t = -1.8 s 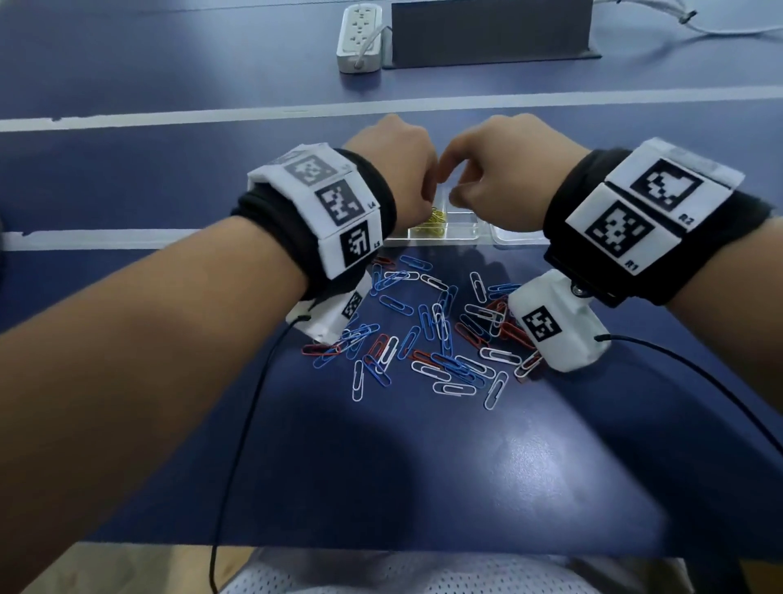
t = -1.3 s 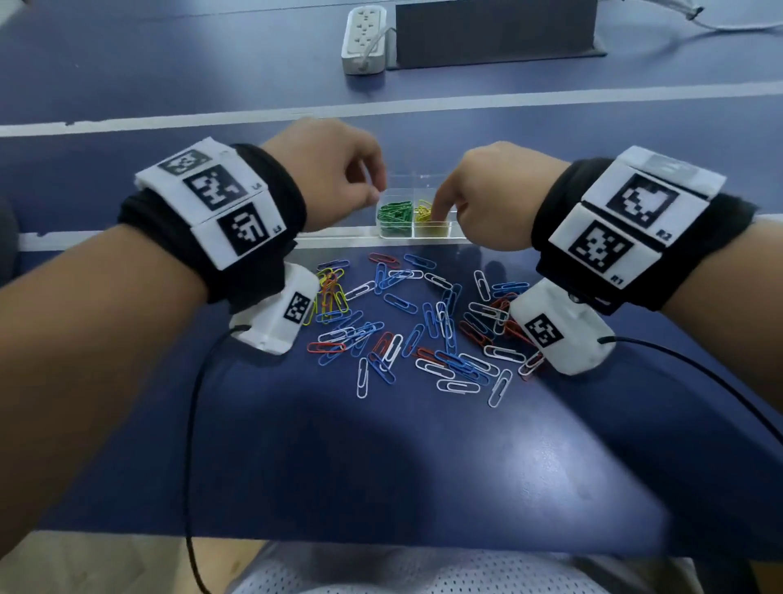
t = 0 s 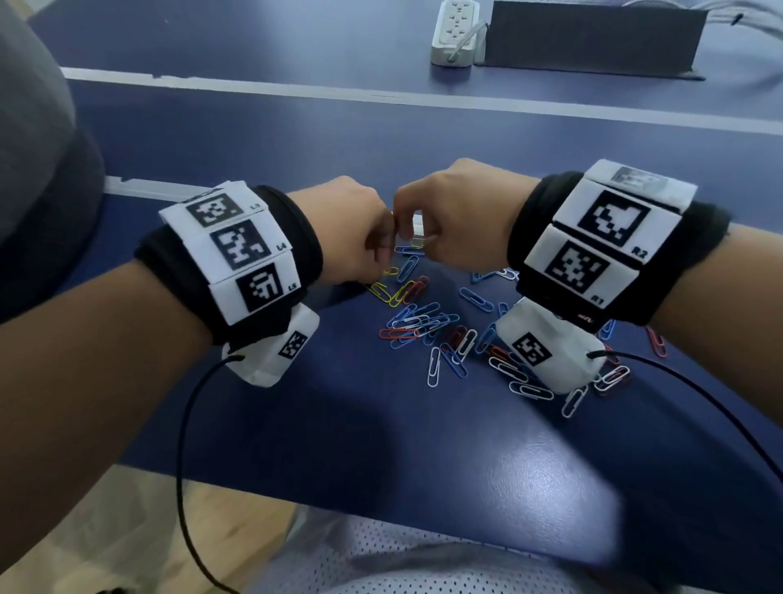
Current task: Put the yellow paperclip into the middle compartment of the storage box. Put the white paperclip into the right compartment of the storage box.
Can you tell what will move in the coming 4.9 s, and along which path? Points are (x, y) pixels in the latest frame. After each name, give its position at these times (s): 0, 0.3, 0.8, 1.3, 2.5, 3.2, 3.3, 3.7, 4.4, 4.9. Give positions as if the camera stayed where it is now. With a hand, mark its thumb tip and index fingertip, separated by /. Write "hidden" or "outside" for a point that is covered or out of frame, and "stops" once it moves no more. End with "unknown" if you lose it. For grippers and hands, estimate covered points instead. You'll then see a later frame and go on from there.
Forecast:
white paperclip: (555, 293) (555, 293) (555, 293) (555, 293) (555, 293) (560, 286) (563, 288) (575, 297) (594, 305) (605, 298)
white paperclip: (520, 282) (520, 282) (520, 282) (520, 282) (520, 282) (532, 285) (534, 287) (537, 266) hidden hidden
left hand: (383, 260)/(385, 263) (361, 256)/(379, 267) (386, 307)/(386, 281) (377, 285)/(393, 278) (517, 178)/(546, 190) (530, 277)/(535, 266) (529, 279)/(532, 272) (520, 269)/(519, 259) (501, 253)/(508, 259) (509, 278)/(504, 268)
right hand: (423, 235)/(399, 238) (384, 277)/(387, 272) (421, 240)/(418, 244) (527, 170)/(499, 176) (583, 194)/(547, 202) (556, 291)/(561, 288) (568, 280)/(562, 282) (551, 315)/(555, 319) (576, 313)/(534, 324) (578, 344)/(580, 350)

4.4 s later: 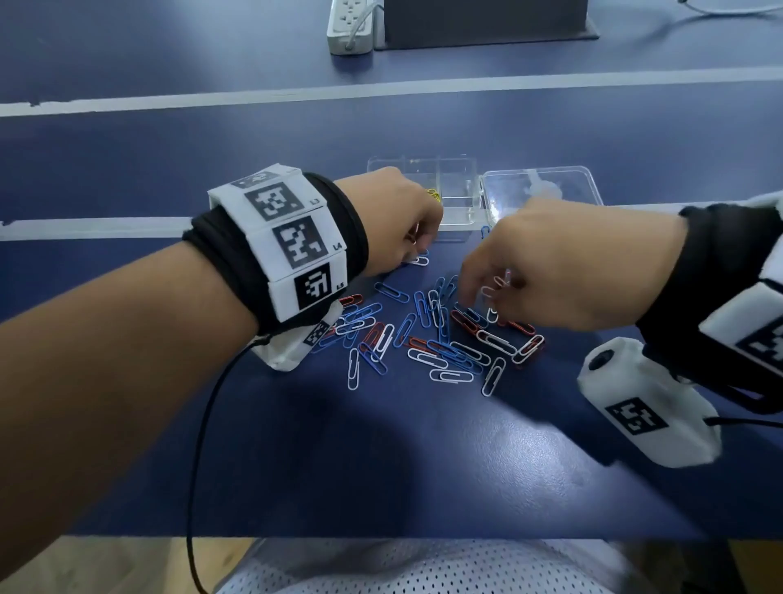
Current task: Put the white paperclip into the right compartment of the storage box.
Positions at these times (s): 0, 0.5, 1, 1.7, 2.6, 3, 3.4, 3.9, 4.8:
white paperclip: (502, 280) (512, 271) (522, 263) hidden (527, 255) (512, 271) hidden hidden hidden
left hand: (413, 242)/(421, 247) (426, 265)/(421, 256) (424, 237)/(412, 253) (405, 241)/(413, 257) (402, 237)/(395, 260) (374, 272)/(359, 259) (365, 264)/(352, 262) (422, 161)/(438, 173) (438, 152)/(478, 127)
right hand: (481, 293)/(447, 310) (492, 322)/(499, 327) (499, 279)/(471, 290) (477, 329)/(477, 300) (493, 256)/(508, 267) (473, 311)/(480, 309) (461, 191)/(473, 210) (439, 196)/(451, 177) (505, 153)/(467, 153)

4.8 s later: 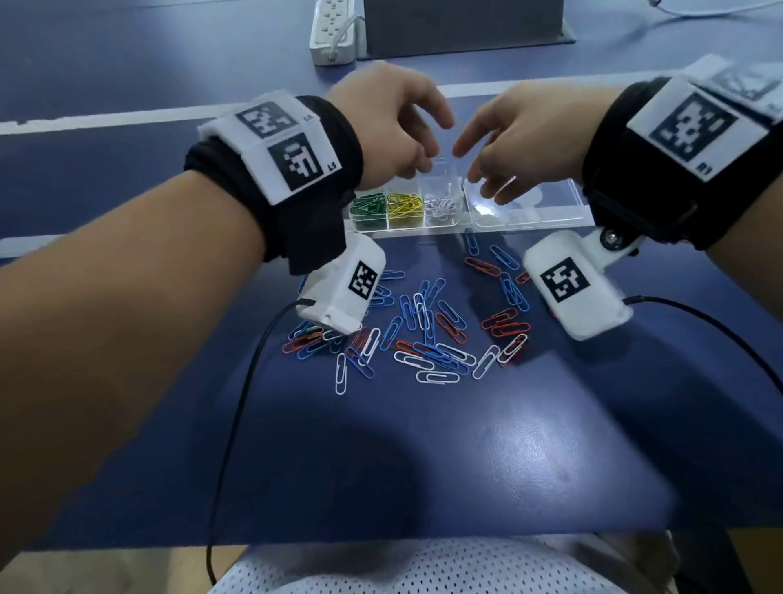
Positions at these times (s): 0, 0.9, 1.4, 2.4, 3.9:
white paperclip: (341, 374) (341, 374) (341, 374) (341, 374) (364, 368)
white paperclip: (368, 345) (371, 342) (380, 329) hidden hidden
left hand: (419, 157)/(456, 132) (380, 338)/(379, 315) (368, 315)/(377, 324) (331, 318)/(320, 320) (308, 325)/(310, 300)
right hand: (484, 156)/(448, 157) (405, 308)/(402, 295) (461, 257)/(449, 271) (369, 313)/(378, 315) (348, 348)/(341, 344)

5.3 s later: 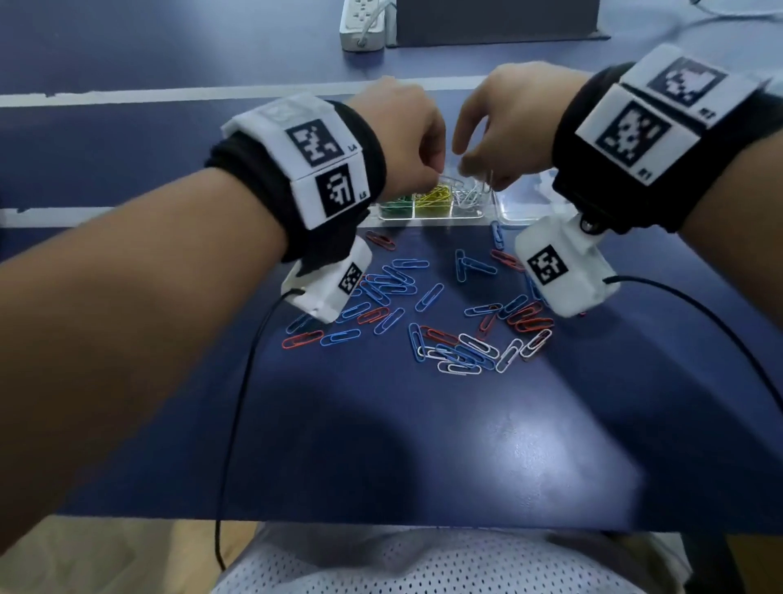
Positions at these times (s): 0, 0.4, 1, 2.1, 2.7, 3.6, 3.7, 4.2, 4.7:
left hand: (439, 163)/(442, 169) (467, 151)/(481, 146) (452, 154)/(475, 111) (438, 211)/(430, 128) (500, 344)/(495, 321) (440, 294)/(466, 297) (441, 299)/(466, 304) (475, 334)/(476, 341) (462, 356)/(445, 349)
right hand: (457, 161)/(451, 161) (500, 128)/(466, 84) (501, 129)/(467, 117) (469, 163)/(489, 159) (492, 174)/(478, 177) (488, 188)/(454, 207) (495, 258)/(471, 273) (507, 347)/(504, 350) (486, 365)/(502, 365)

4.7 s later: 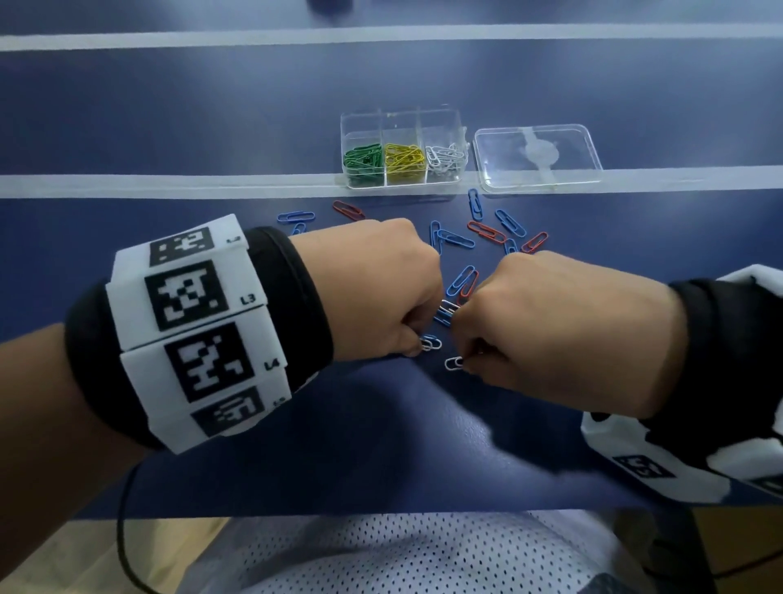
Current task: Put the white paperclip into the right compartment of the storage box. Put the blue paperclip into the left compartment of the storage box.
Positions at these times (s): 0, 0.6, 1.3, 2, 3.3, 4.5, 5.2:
white paperclip: (429, 343) (424, 336) (421, 354) (444, 352) hidden hidden hidden
left hand: (434, 338)/(416, 331) (394, 299)/(450, 280) (430, 338)/(448, 322) (436, 332)/(473, 304) (445, 124)/(482, 111) (400, 155)/(406, 149) (426, 130)/(417, 123)
right hand: (458, 348)/(474, 347) (482, 311)/(446, 334) (455, 378)/(481, 347) (516, 332)/(531, 331) (524, 393)/(523, 381) (492, 344)/(475, 320) (531, 319)/(539, 315)

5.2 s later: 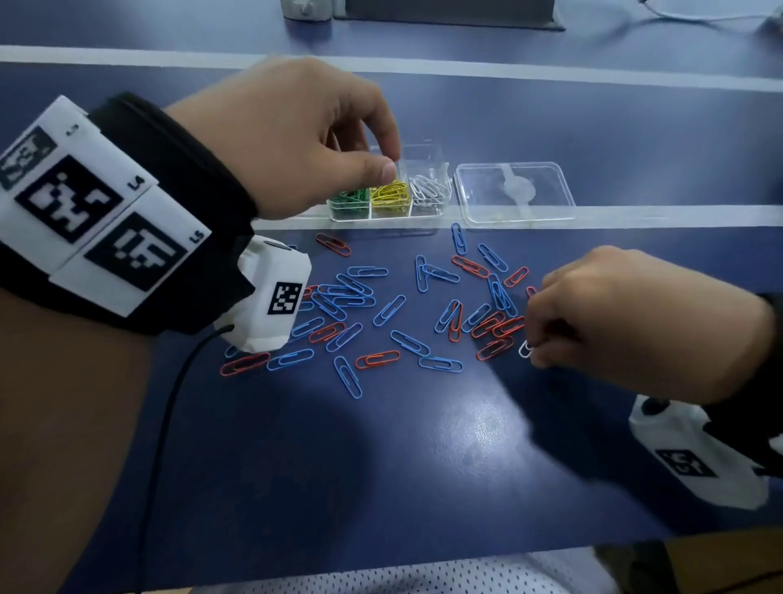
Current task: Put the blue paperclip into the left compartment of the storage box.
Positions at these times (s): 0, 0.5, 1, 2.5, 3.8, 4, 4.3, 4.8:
blue paperclip: (389, 310) (389, 310) (389, 310) (361, 299) (340, 153) (348, 162) (348, 162) hidden
blue paperclip: (440, 273) (440, 273) (440, 273) hidden (356, 150) (351, 143) (354, 168) hidden
left hand: (415, 173)/(406, 163) (384, 166)/(378, 166) (396, 167)/(390, 170) (357, 286)/(359, 288) (356, 136)/(361, 138) (346, 128)/(365, 116) (342, 128)/(362, 84) (408, 209)/(400, 210)
right hand: (516, 354)/(522, 348) (479, 228)/(490, 246) (417, 225)/(424, 231) (387, 303)/(380, 305) (346, 148)/(351, 135) (354, 131)/(359, 124) (365, 122)/(346, 109) (473, 227)/(468, 238)

